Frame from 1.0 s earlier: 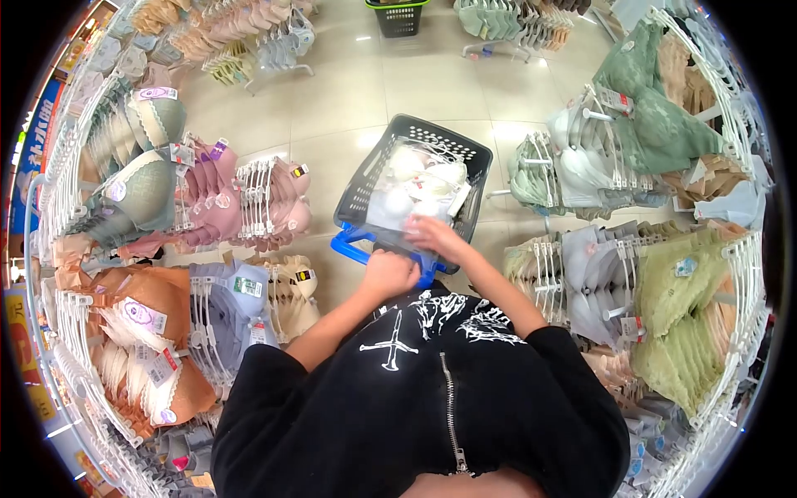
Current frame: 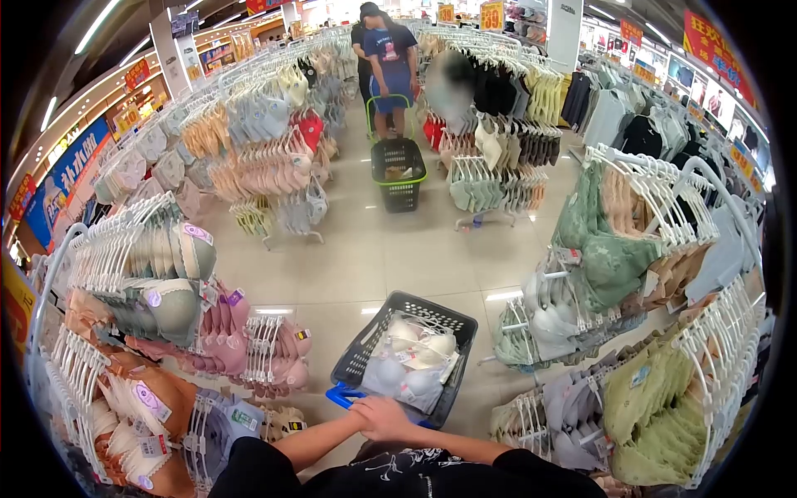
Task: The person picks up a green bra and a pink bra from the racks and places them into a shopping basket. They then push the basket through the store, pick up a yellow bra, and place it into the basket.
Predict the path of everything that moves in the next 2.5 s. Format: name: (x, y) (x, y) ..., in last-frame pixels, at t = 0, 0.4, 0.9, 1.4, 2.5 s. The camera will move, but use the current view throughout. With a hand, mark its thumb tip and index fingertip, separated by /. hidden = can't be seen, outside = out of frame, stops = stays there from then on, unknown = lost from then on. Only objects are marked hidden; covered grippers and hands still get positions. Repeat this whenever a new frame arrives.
dark shopping basket with blue handle: (406, 357) (423, 329) (437, 283) (443, 239) (518, 194)
left hand: (394, 417)/(392, 415) (410, 383)/(406, 380) (444, 332)/(441, 330) (465, 287)/(463, 286) (504, 212)/(501, 213)
right hand: (363, 430)/(354, 408) (382, 388)/(372, 369) (417, 338)/(408, 316) (439, 283)/(444, 259) (489, 199)/(499, 187)

